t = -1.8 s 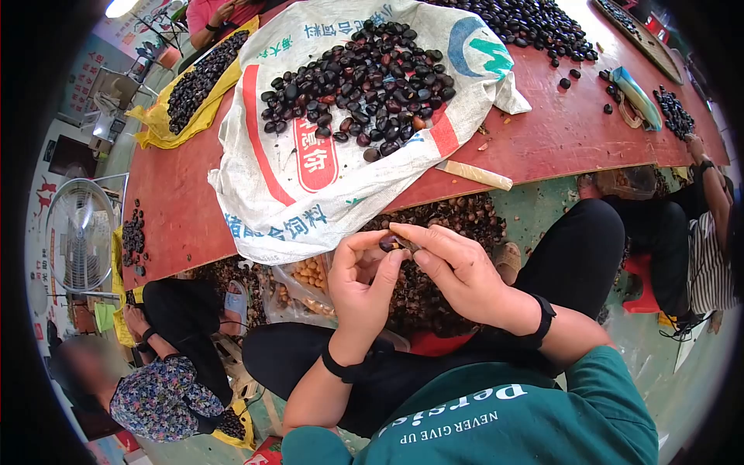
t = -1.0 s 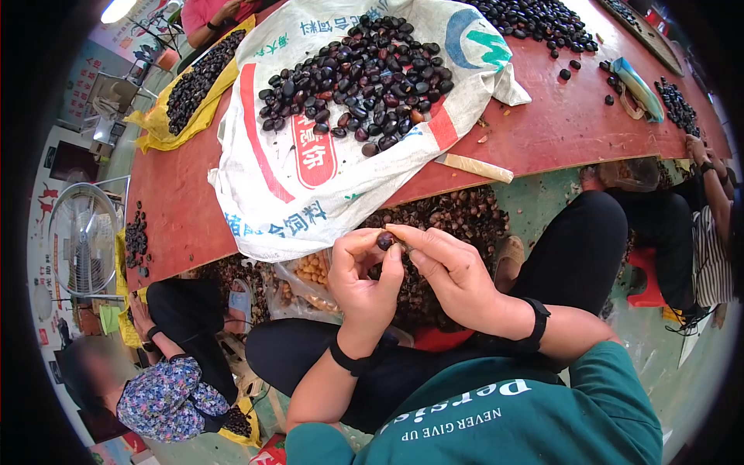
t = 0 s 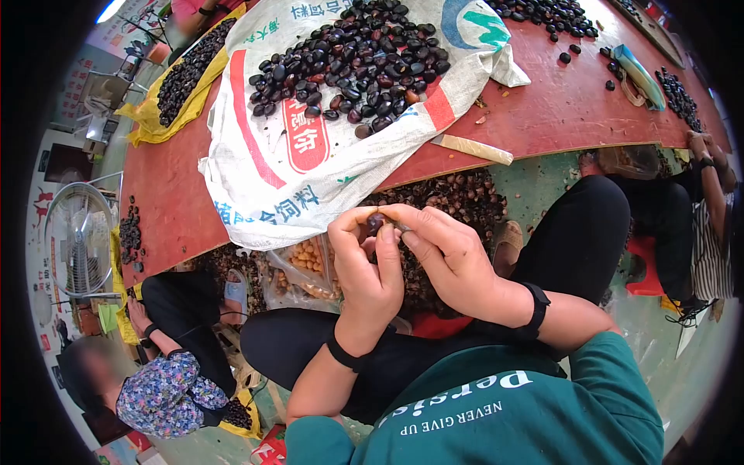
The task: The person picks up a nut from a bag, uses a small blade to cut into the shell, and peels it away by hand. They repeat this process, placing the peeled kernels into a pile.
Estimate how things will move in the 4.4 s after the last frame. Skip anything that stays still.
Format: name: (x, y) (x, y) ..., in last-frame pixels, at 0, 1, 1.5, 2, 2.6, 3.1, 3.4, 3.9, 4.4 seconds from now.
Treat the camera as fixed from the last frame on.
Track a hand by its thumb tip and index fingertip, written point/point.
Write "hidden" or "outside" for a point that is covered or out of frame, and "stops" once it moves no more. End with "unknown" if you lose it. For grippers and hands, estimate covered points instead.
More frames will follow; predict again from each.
dark nut with yellow kernel: (377, 223) (387, 231) (395, 228) (396, 223) (380, 217) (384, 222) (389, 225) (377, 219) (384, 223)
small dark-handled peeling knife: (399, 232) (415, 207) (419, 217) (412, 220) (403, 224) (406, 224) (403, 224) (404, 219) (405, 228)
left hand: (389, 228)/(372, 208) (391, 230)/(404, 219) (399, 235)/(392, 208) (393, 227)/(392, 204) (374, 227)/(377, 199) (388, 232)/(377, 212) (396, 236)/(376, 217) (378, 231)/(369, 207) (389, 234)/(376, 217)
right hand: (410, 236)/(391, 207) (427, 209)/(412, 213) (413, 231)/(413, 217) (417, 222)/(412, 205) (412, 236)/(391, 191) (414, 236)/(394, 201) (413, 235)/(393, 206) (416, 231)/(395, 198) (412, 240)/(390, 207)

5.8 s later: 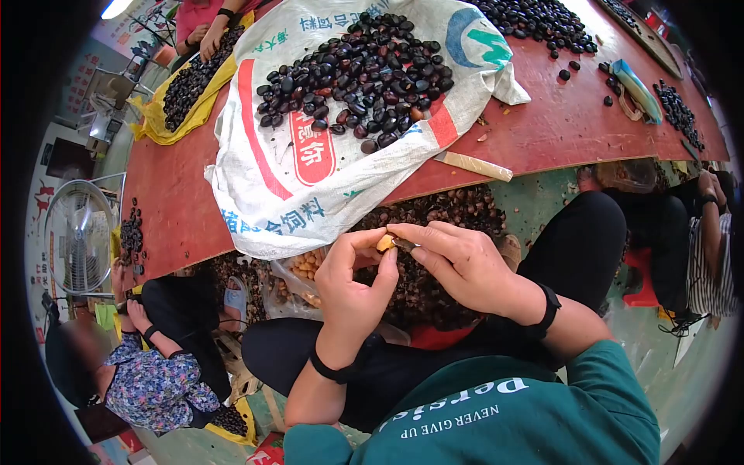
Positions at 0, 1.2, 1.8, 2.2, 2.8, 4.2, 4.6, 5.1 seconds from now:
dark nut with yellow kernel: (385, 243) (421, 304) (390, 265) (393, 237) (390, 247) (375, 238) (380, 245) (368, 232)
small dark-handled peeling knife: (407, 245) hidden (429, 239) (436, 237) (446, 219) (401, 241) (403, 243) (403, 234)
left hand: (389, 253)/(380, 235) (429, 290)/(420, 289) (398, 266)/(393, 269) (392, 244)/(387, 232) (392, 250)/(387, 236) (387, 241)/(363, 229) (400, 256)/(380, 243) (364, 241)/(359, 216)
right hand: (420, 256)/(398, 227) (410, 244)/(390, 231) (404, 258)/(398, 249) (417, 239)/(417, 233) (420, 223)/(420, 226) (401, 250)/(382, 224) (404, 250)/(383, 230) (411, 247)/(392, 210)

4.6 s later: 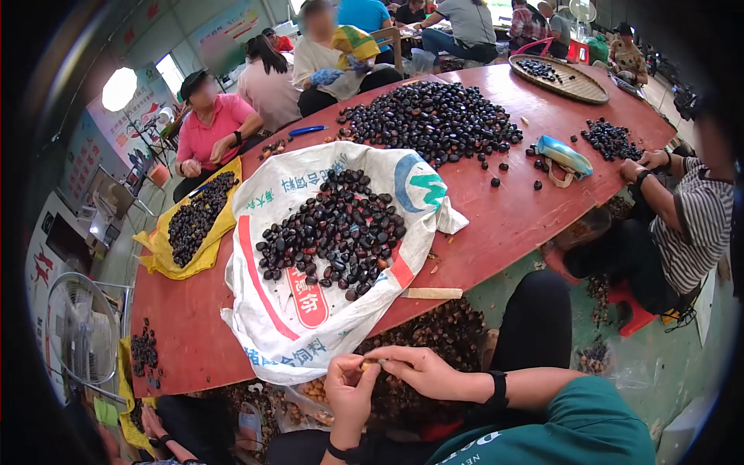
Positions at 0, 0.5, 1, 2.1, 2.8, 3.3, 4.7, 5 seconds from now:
glossy black nut with yellow kernel: (325, 282) (325, 282) (325, 282) (325, 282) (324, 281) (353, 304) (380, 313) (374, 313)
small dark-handled peeling knife: (384, 362) (382, 355) (380, 363) (396, 355) (426, 306) (431, 299) (409, 325) (419, 301)
flat blade with pale wrapped handle: (432, 293) (432, 293) (432, 293) (432, 293) (432, 293) (425, 292) (400, 319) (407, 299)
left hand: (384, 370)/(368, 364) (357, 364)/(351, 348) (366, 367)/(354, 352) (312, 388)/(319, 381) (327, 287)/(320, 277) (362, 312)/(352, 294) (379, 318)/(376, 307) (375, 318)/(370, 305)
right hand: (385, 366)/(369, 355) (389, 363)/(372, 341) (386, 369)/(368, 351) (390, 364)/(387, 351) (415, 311)/(415, 299) (426, 302)/(433, 293) (411, 330)/(402, 315) (416, 307)/(412, 294)

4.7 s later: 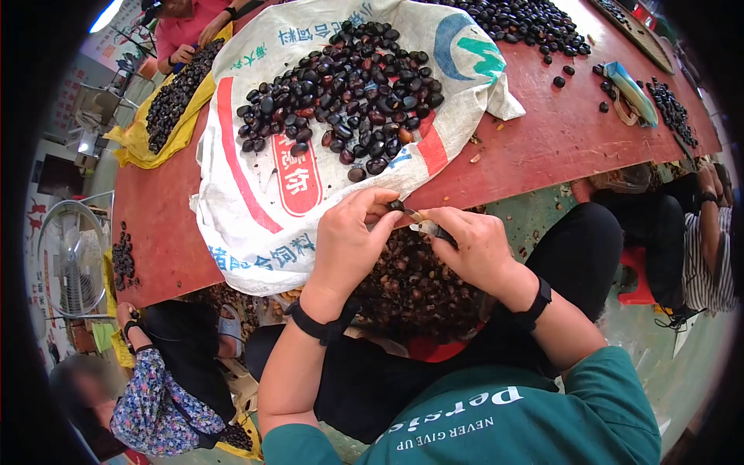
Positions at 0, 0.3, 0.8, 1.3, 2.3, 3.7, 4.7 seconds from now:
glossy black nut with yellow kernel: (395, 206) (388, 207) (377, 269) (376, 279) (424, 312) (305, 339) (371, 280)
small dark-handled peeling knife: (435, 230) (457, 200) (407, 273) (403, 283) (445, 252) hidden (530, 178)
flat blade with pale wrapped handle: (423, 220) (440, 194) (468, 236) hidden hidden hidden (506, 195)
left hand: (393, 213)/(391, 197) (390, 214)/(384, 194) (385, 281)/(367, 255) (385, 291)/(362, 274) (427, 321)/(410, 302) (295, 338)/(294, 323) (364, 283)/(357, 268)
right hand: (435, 238)/(427, 215) (450, 208)/(448, 188) (415, 286)/(393, 248) (406, 292)/(380, 265) (451, 258)/(425, 244) (445, 248)/(448, 248) (503, 181)/(500, 157)

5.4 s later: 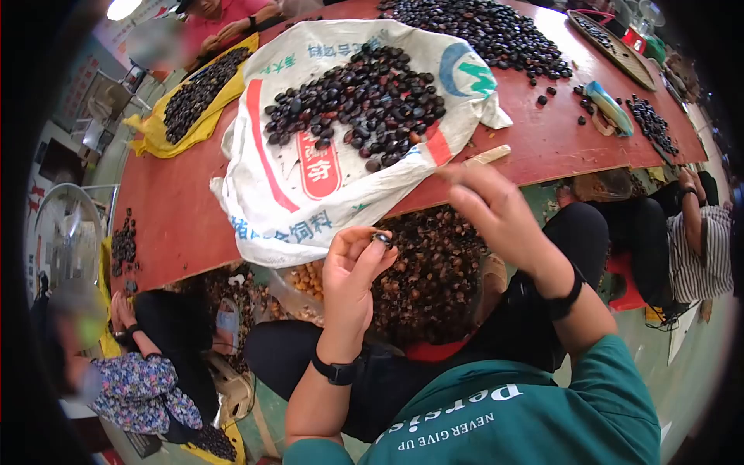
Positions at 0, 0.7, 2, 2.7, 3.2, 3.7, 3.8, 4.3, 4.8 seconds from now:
glossy black nut with yellow kernel: (382, 238) (393, 229) (390, 233) (390, 239) (382, 241) (395, 249) (395, 249) (391, 244) (374, 263)
small dark-handled peeling knife: (471, 192) (412, 231) (415, 234) (413, 244) (416, 237) (416, 246) (414, 248) (416, 237) (428, 266)
left hand: (376, 244)/(370, 229) (391, 234)/(378, 223) (393, 241)/(378, 224) (397, 243)/(378, 235) (381, 243)/(375, 232) (402, 256)/(386, 244) (403, 255)/(388, 244) (382, 246)/(391, 231) (368, 264)/(373, 258)
right hand: (452, 199)/(442, 179) (416, 236)/(394, 219) (421, 241)/(400, 215) (416, 248)/(400, 221) (423, 241)/(402, 215) (421, 256)/(401, 231) (420, 256)/(402, 233) (424, 243)/(406, 219) (417, 279)/(416, 263)

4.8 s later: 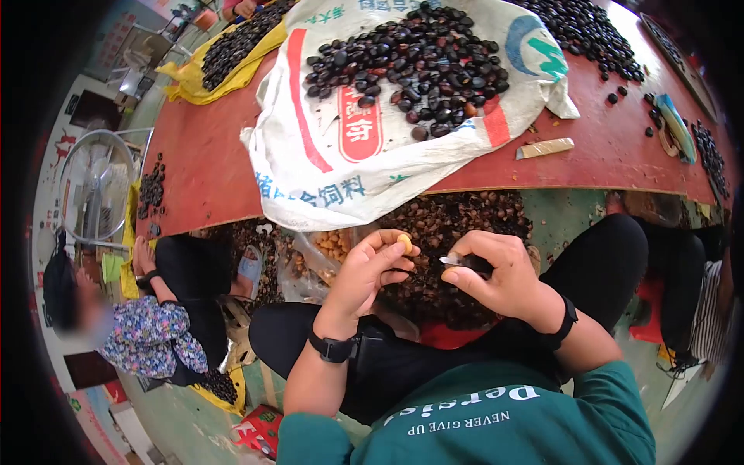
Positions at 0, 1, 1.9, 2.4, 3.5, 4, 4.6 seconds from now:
dark brown nut: (420, 133) (420, 132) (473, 162) (474, 161) (485, 163) (486, 163) (481, 169)
small dark-handled peeling knife: (463, 263) (552, 156) (553, 172) (520, 187) (522, 191) (518, 197) (546, 164)
flat blade with pale wrapped handle: (544, 148) (544, 148) (541, 169) (507, 172) (515, 171) (514, 172) (533, 159)
left hand: (398, 244)/(405, 237) (428, 140)/(414, 126) (477, 172)/(478, 155) (479, 169)/(474, 155) (483, 168)/(486, 152) (485, 167)/(485, 155) (480, 175)/(478, 158)
right hand: (447, 275)/(451, 256) (551, 164)/(552, 142) (543, 181)/(546, 159) (514, 195)/(507, 163) (523, 199)/(513, 164) (522, 208)/(511, 170) (541, 172)/(538, 147)

